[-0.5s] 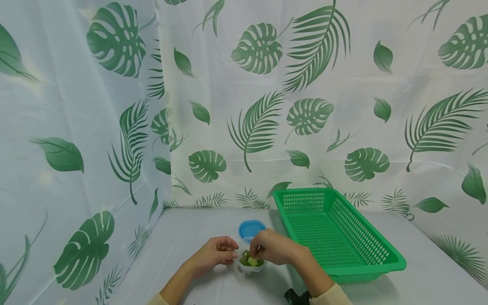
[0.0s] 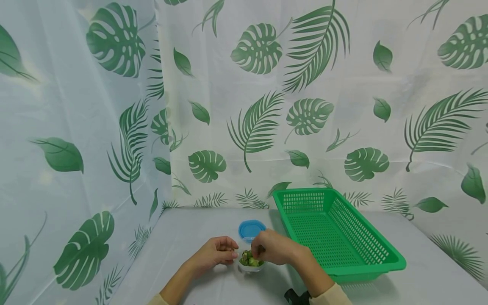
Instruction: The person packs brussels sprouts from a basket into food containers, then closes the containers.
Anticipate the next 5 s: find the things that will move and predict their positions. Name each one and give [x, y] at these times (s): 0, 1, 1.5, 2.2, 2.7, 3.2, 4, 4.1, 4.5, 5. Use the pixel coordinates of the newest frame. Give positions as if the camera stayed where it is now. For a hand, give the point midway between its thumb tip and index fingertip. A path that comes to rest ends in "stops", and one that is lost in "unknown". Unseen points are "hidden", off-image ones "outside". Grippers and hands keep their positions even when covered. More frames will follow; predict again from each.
blue plastic container lid: [252, 230] [252, 230] [252, 230] [252, 230] [252, 230] [251, 228] [245, 219] [245, 220] [247, 225] [250, 231]
left hand: [246, 251] [246, 250] [246, 248] [245, 235] [249, 227] [250, 229] [243, 219] [242, 219] [244, 224] [247, 229]
right hand: [264, 258] [265, 255] [248, 225] [263, 217] [272, 220] [271, 226] [263, 216] [262, 216] [261, 218] [262, 223]

